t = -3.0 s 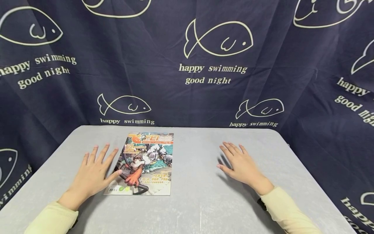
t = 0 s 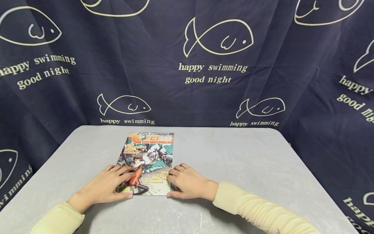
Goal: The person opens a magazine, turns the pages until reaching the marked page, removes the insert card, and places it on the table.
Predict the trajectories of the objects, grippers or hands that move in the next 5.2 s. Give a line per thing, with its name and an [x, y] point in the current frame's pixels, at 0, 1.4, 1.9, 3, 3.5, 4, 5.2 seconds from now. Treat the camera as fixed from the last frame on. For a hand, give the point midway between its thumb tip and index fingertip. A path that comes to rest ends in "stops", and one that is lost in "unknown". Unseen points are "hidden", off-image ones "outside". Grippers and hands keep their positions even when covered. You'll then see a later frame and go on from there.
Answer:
left hand: [137, 185] [137, 184] [136, 184] [136, 185] [134, 179] [131, 174] [119, 161]
right hand: [171, 189] [171, 189] [171, 184] [170, 177] [169, 170] [170, 168] [167, 183]

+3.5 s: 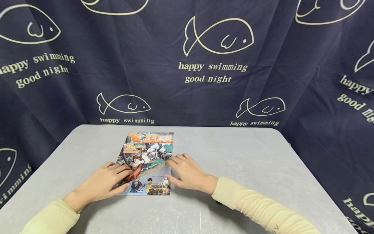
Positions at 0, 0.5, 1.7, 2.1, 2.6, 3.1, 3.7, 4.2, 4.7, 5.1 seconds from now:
magazine with illustrated cover: [143, 162] [143, 162] [141, 161] [138, 161] [136, 160] [134, 159] [130, 159] [126, 158] [119, 159] [117, 162]
left hand: [134, 179] [130, 174] [119, 161] [117, 161] [115, 162] [115, 162] [112, 161] [110, 163] [114, 167] [114, 174]
right hand: [168, 170] [169, 167] [167, 183] [167, 185] [167, 185] [167, 187] [166, 187] [168, 190] [170, 188] [171, 187]

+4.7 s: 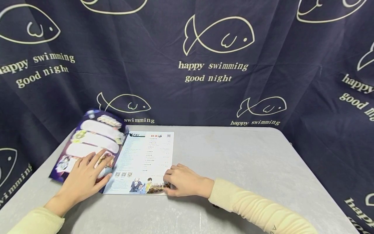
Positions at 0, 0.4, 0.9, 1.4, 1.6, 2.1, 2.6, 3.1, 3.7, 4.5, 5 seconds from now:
left hand: [113, 167] [114, 174] [116, 177] [123, 183] [125, 184] [126, 186] [126, 185] [124, 182] [122, 175] [122, 169] [122, 170]
right hand: [169, 188] [171, 187] [170, 183] [170, 180] [170, 179] [166, 173] [164, 170] [164, 166] [167, 162] [164, 181] [165, 186]

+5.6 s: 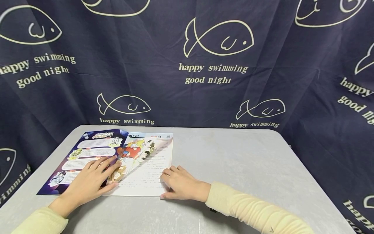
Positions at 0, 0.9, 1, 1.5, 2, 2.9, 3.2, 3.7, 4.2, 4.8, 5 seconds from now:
left hand: [122, 174] [119, 172] [119, 173] [119, 173] [117, 173] [113, 178] [115, 178] [118, 181] [122, 185] stops
right hand: [165, 193] [166, 192] [166, 192] [165, 191] [166, 191] [167, 191] [168, 190] [169, 185] [167, 179] [165, 173] [165, 173]

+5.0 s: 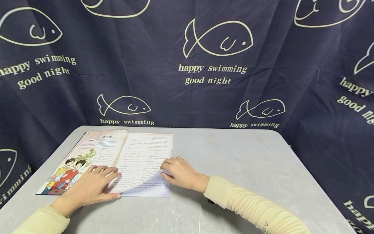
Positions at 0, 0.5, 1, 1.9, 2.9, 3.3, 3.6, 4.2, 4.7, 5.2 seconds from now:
left hand: [123, 186] [122, 184] [120, 182] [118, 169] [119, 173] [119, 175] [119, 173] stops
right hand: [165, 173] [165, 170] [166, 165] [164, 178] [164, 191] stops

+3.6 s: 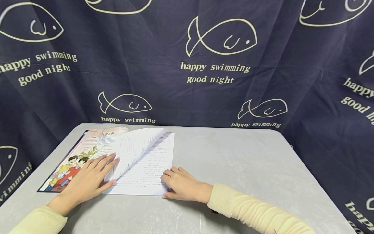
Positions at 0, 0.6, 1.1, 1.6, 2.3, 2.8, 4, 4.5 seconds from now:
left hand: [120, 171] [119, 172] [118, 173] [117, 173] [114, 176] [115, 177] [122, 184] [122, 182]
right hand: [166, 191] [166, 191] [166, 191] [166, 191] [168, 189] [169, 185] [165, 171] [165, 169]

